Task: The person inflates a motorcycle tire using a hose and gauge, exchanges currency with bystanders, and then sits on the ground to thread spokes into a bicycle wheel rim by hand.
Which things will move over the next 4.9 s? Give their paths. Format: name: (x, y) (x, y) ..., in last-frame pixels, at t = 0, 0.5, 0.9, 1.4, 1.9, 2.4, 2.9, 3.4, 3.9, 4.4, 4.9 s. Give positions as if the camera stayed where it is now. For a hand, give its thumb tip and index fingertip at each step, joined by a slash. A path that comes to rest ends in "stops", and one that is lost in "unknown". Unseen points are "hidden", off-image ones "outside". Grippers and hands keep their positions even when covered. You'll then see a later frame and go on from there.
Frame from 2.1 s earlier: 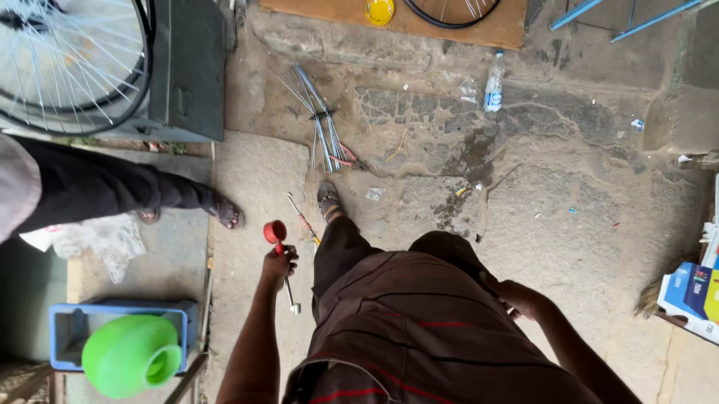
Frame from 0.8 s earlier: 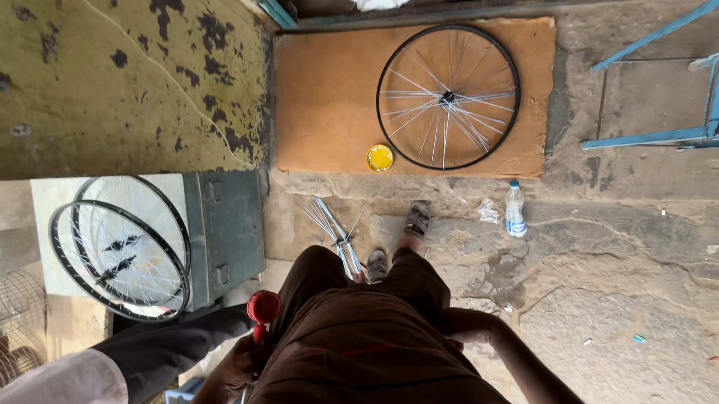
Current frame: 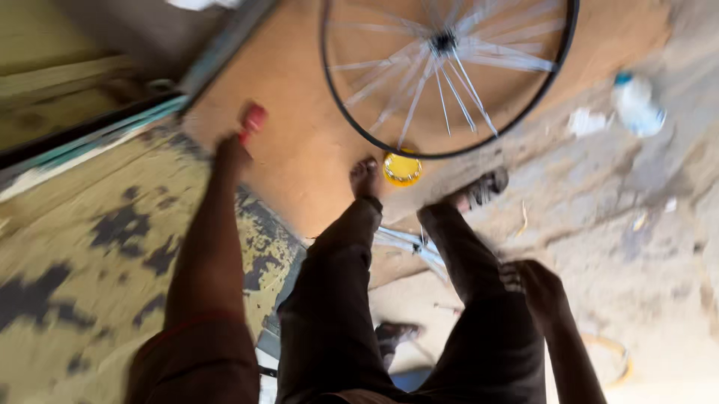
red tire pressure gauge: (252, 120) outside stops
partly laced bicycle wheel: (444, 43) (444, 43) (444, 43) (444, 43) (444, 43) (470, 33) (465, 43) (459, 41) (467, 35) (469, 37) (457, 38)
left hand: (266, 139)/(264, 136) (228, 15)/(225, 9) (229, 19)/(218, 11) (247, 2)/outside (331, 78)/(338, 86) (364, 141)/(373, 128) (343, 91)/(344, 90) (376, 94)/(375, 86) (432, 79)/(438, 82) (428, 79)/(428, 82) (430, 91)/(435, 87)
right hand: (522, 268)/(507, 270) (461, 214)/(458, 220) (452, 100)/(456, 101) (378, 183)/(395, 170) (355, 218)/(375, 214) (344, 214)/(368, 210) (353, 160)/(366, 143) (340, 129)/(352, 132) (439, 128)/(442, 127) (462, 85)/(475, 82) (388, 137)/(387, 131)

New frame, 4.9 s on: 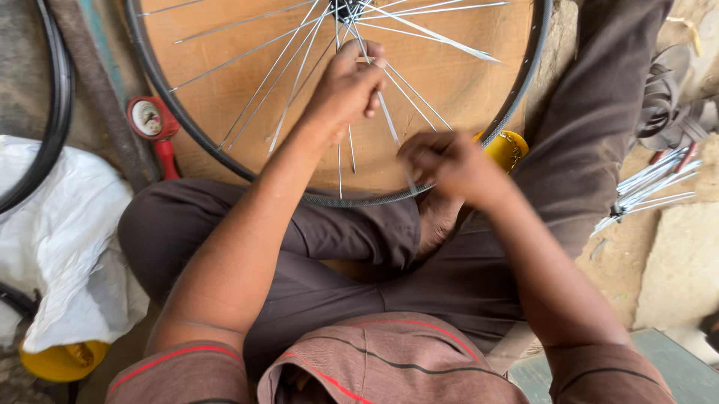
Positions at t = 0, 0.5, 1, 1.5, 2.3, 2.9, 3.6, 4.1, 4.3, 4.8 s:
partly laced bicycle wheel: (346, 16) (343, 5) (315, 56) (320, 98) (326, 87) (335, 34) outside outside stops
left hand: (383, 62)/(383, 56) (343, 63)/(342, 67) (442, 121)/(443, 116) (442, 126)/(443, 124) (454, 150)/(449, 157) (452, 154)/(441, 167) (445, 151)/(439, 163) (442, 148)/(438, 159) (445, 148)/(440, 159) (451, 158)/(452, 162)
right hand: (413, 161)/(402, 157) (362, 62)/(363, 53) (517, 171)/(515, 162) (487, 180)/(490, 180) (469, 183)/(469, 177) (460, 172)/(473, 166) (453, 173)/(464, 164) (455, 172)/(466, 164) (457, 171)/(469, 161) (467, 179)/(482, 159)

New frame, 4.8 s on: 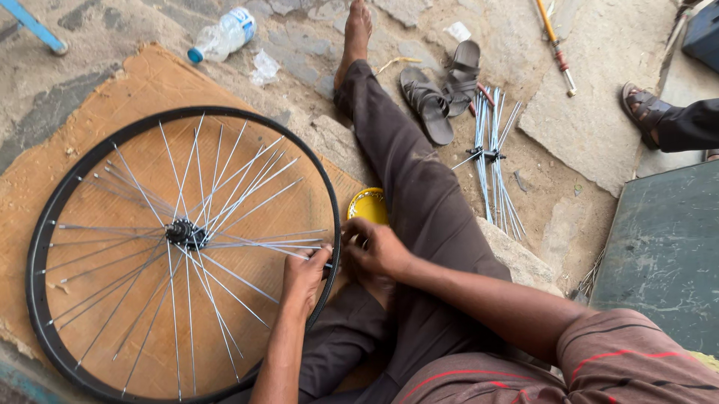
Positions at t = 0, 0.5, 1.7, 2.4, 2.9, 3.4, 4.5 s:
partly laced bicycle wheel: (185, 237) (181, 235) (193, 252) (213, 272) (211, 265) (183, 233) (188, 242)
left hand: (330, 247)/(334, 248) (326, 244)/(330, 252) (309, 273)/(290, 277) (318, 243)/(317, 248) (317, 244)/(315, 249) (326, 262)/(324, 262) (330, 257)/(325, 264)
right hand: (349, 249)/(344, 230) (379, 191)/(375, 185) (358, 214)/(362, 207) (355, 260)/(352, 256) (350, 258)/(352, 254) (340, 259)/(340, 261) (340, 275)/(343, 271)

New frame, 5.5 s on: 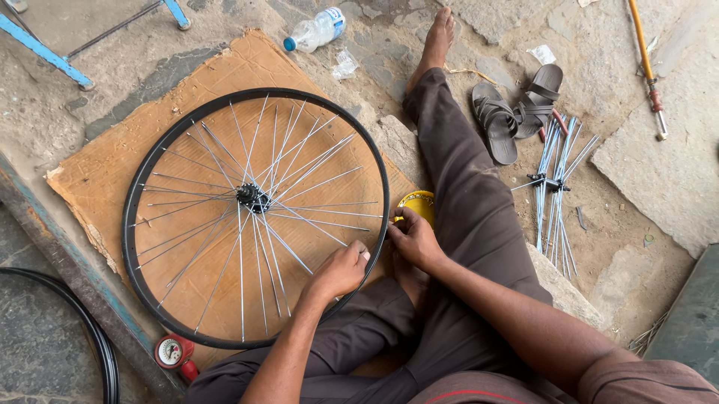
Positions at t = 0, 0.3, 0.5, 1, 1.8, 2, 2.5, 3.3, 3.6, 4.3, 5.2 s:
partly laced bicycle wheel: (253, 201) (252, 204) (254, 202) (249, 204) (251, 203) (243, 206) (251, 198) (248, 206) (260, 222) (277, 245) (275, 243)
left hand: (366, 251)/(360, 254) (365, 251)/(359, 258) (365, 252)/(358, 258) (356, 262)/(353, 254) (328, 267)/(328, 269) (300, 227)/(293, 237) (281, 201)/(285, 205) (267, 207)/(276, 204) (352, 225)/(353, 216) (367, 227)/(374, 227) (366, 231)/(367, 229)
right hand: (387, 225)/(387, 218) (386, 227)/(385, 225) (387, 226)/(390, 217) (382, 266)/(362, 244) (350, 307)/(343, 266) (330, 318)/(325, 292) (279, 185)/(269, 197) (343, 292)/(317, 279) (417, 211)/(407, 204) (418, 231)/(411, 230) (393, 238)/(394, 230)

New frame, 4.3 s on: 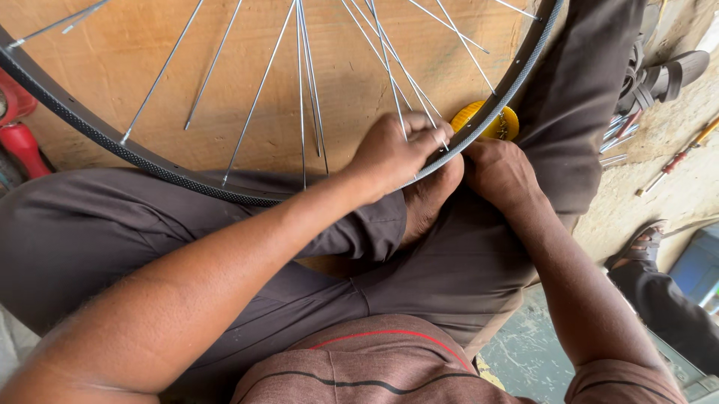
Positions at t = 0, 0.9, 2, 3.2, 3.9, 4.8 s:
partly laced bicycle wheel: (281, 34) (280, 28) outside outside outside outside
left hand: (440, 130)/(444, 132) (438, 137)/(439, 132) (446, 150)/(427, 140) (440, 148)/(422, 136) (439, 147)/(424, 129) (439, 140)/(423, 122)
right hand: (464, 160)/(457, 149) (456, 167)/(467, 161) (446, 168)/(465, 158) (575, 124)/(590, 109) outside outside

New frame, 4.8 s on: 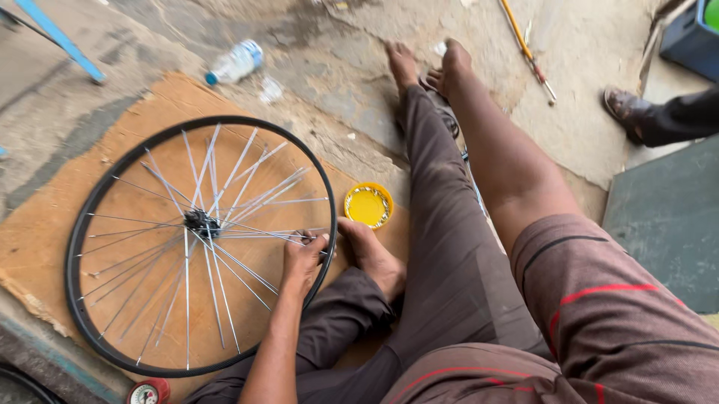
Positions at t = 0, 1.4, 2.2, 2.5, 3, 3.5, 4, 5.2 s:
partly laced bicycle wheel: (201, 226) (210, 220) (204, 221) (208, 223) (215, 236) (215, 230) (205, 223) (304, 219)
left hand: (327, 235)/(314, 237) (323, 241)/(324, 243) (320, 238)/(319, 237) (319, 238)/(318, 237) (317, 236)/(314, 235) (321, 235)/(317, 234) (327, 248)/(322, 254) (319, 269)/(315, 267)
right hand: (449, 40)/(446, 61) (388, 213)/(387, 214) (349, 244)/(349, 243) (343, 242)/(347, 237) (340, 252)/(343, 245) (334, 244)/(337, 241) (342, 255)/(341, 241) (341, 271)/(335, 259)

